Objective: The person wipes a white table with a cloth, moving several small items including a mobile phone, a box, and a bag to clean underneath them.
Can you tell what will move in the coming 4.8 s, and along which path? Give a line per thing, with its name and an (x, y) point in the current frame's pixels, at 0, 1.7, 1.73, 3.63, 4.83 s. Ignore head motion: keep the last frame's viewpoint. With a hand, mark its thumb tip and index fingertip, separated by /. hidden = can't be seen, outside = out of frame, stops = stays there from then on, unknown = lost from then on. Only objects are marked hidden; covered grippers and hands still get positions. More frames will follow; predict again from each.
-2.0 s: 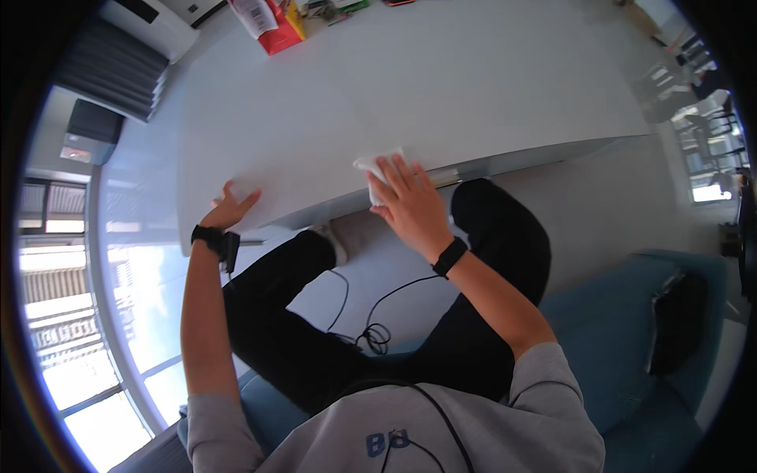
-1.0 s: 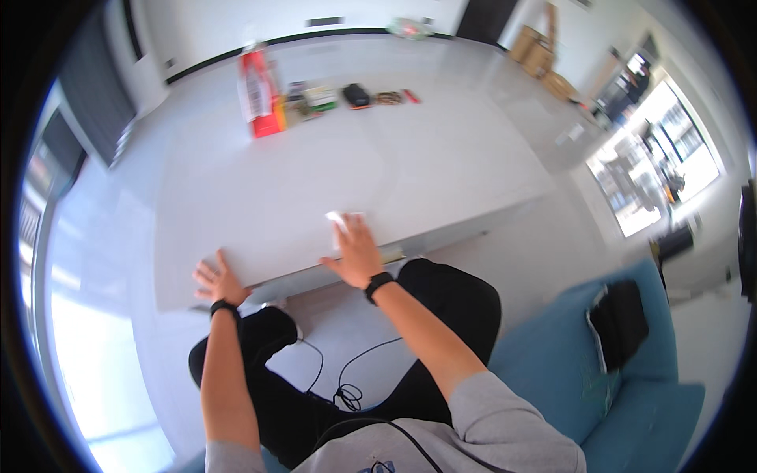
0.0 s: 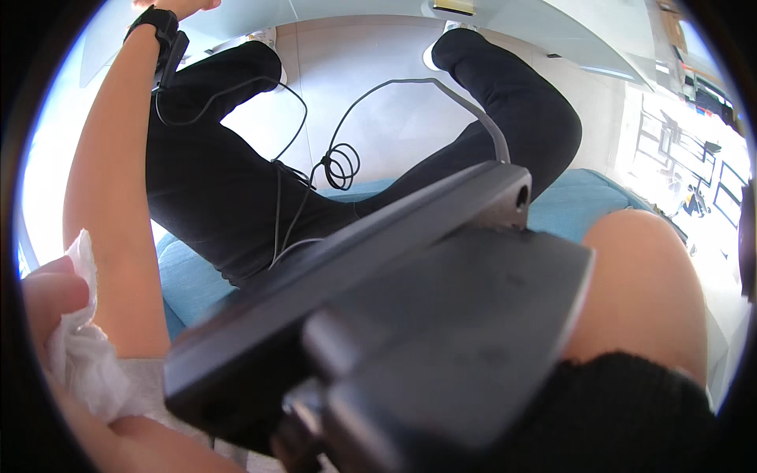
white cloth: (80, 343) outside outside outside outside
left hand: (210, 9)/outside (218, 26)/outside (217, 26)/outside (233, 18)/outside unknown
right hand: (229, 413)/(204, 406) outside outside outside outside

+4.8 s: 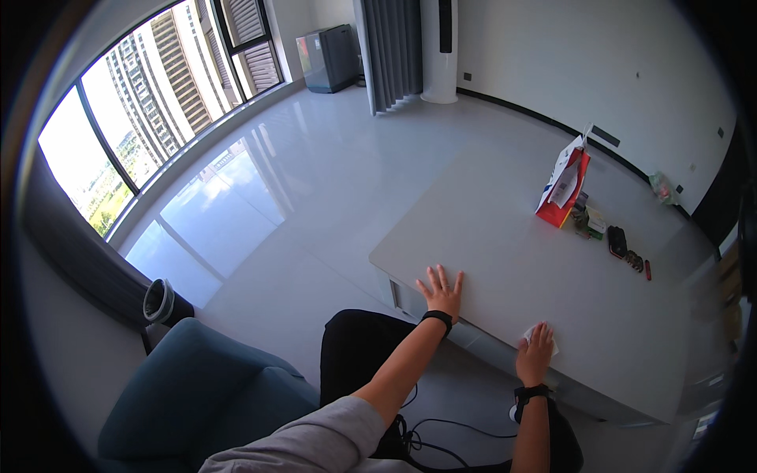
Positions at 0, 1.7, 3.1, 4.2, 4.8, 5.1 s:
white cloth: (539, 341) (531, 301) (560, 355) (552, 347) (569, 360) (585, 369)
right hand: (524, 340)/(541, 324) (516, 302)/(528, 286) (551, 356)/(577, 348) (533, 350)/(543, 332) (550, 376)/(573, 342) (565, 383)/(595, 352)

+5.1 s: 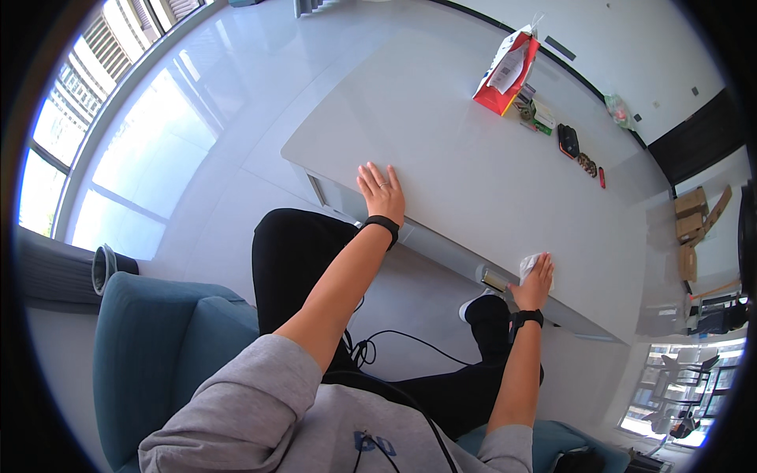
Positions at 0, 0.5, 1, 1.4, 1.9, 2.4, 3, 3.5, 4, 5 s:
white cloth: (533, 270) (531, 267) (530, 263) (531, 265) (532, 264) (533, 265) (533, 264) (532, 263) (533, 265) (518, 237)
right hand: (512, 284)/(544, 252) (530, 262)/(541, 249) (530, 262)/(541, 248) (530, 261)/(542, 248) (530, 262)/(543, 248) (531, 261)/(543, 248) (530, 261)/(543, 247) (530, 261)/(544, 247) (530, 262)/(544, 248) (490, 232)/(517, 219)

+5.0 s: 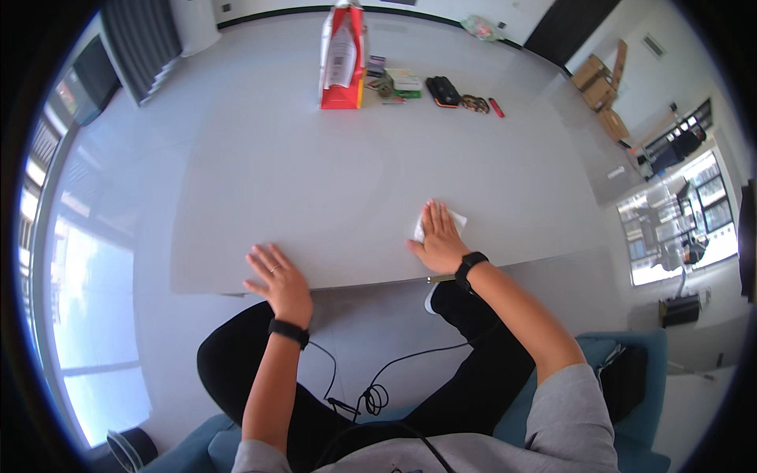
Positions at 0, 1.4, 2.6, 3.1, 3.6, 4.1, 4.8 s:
white cloth: (440, 225) (526, 154) (469, 249) (534, 242) (465, 249) (403, 252) (389, 329)
left hand: (283, 275)/(269, 246) (264, 285)/(248, 247) (276, 284)/(254, 233) (270, 278)/(250, 228) (285, 278)/(259, 228) (297, 279)/(261, 232) (310, 289)/(279, 243)
right hand: (409, 238)/(429, 205) (517, 145)/(526, 141) (450, 262)/(456, 237) (521, 230)/(527, 222) (436, 243)/(460, 223) (363, 266)/(392, 233) (394, 327)/(388, 303)

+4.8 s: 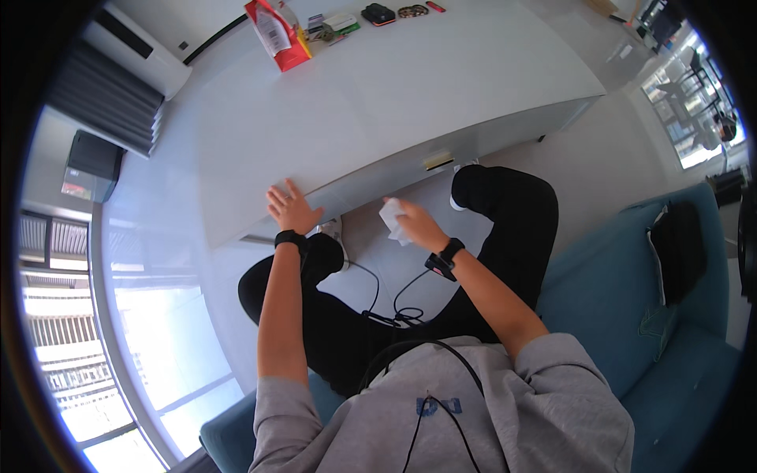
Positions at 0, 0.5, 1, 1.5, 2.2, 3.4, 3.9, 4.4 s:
white cloth: (395, 220) (450, 218) (418, 219) (423, 207) (481, 141) hidden (452, 48) (474, 84)
left hand: (322, 210)/(284, 181) (422, 211)/(417, 204) (419, 212)/(406, 203) (405, 205)/(402, 197) (313, 171)/(289, 164) (288, 180)/(267, 173) unknown
right hand: (398, 216)/(387, 197) (462, 207)/(443, 195) (454, 202)/(410, 191) (449, 209)/(431, 201) (487, 131)/(478, 123) unknown

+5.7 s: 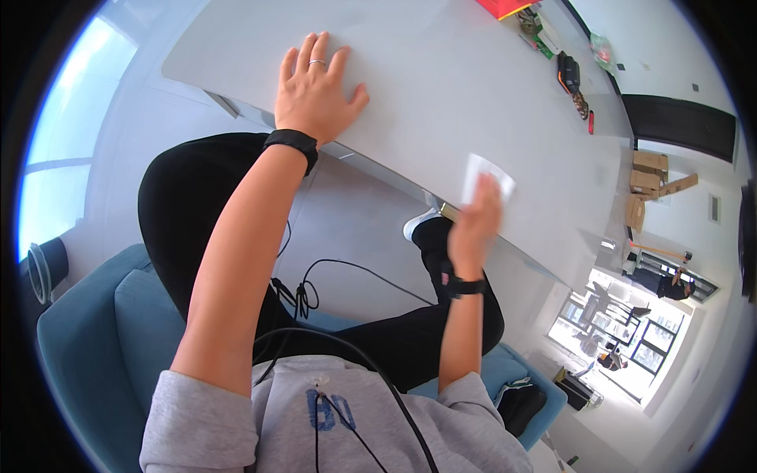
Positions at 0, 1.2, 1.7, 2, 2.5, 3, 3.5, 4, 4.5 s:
white cloth: (487, 182) (539, 236) (413, 116) (516, 123) (519, 200) (483, 85) (568, 162) stops
brown bead bracelets: (581, 104) (581, 104) (581, 104) (581, 104) (581, 104) (581, 104) (581, 104) (574, 106) (530, 94)
right hand: (444, 197)/(464, 169) (547, 235)/(544, 229) (393, 145)/(406, 116) (484, 119)/(508, 107) (500, 216)/(525, 195) (419, 113)/(444, 83) (538, 145)/(539, 142) (560, 110)/(574, 111) (527, 105)/(529, 99)

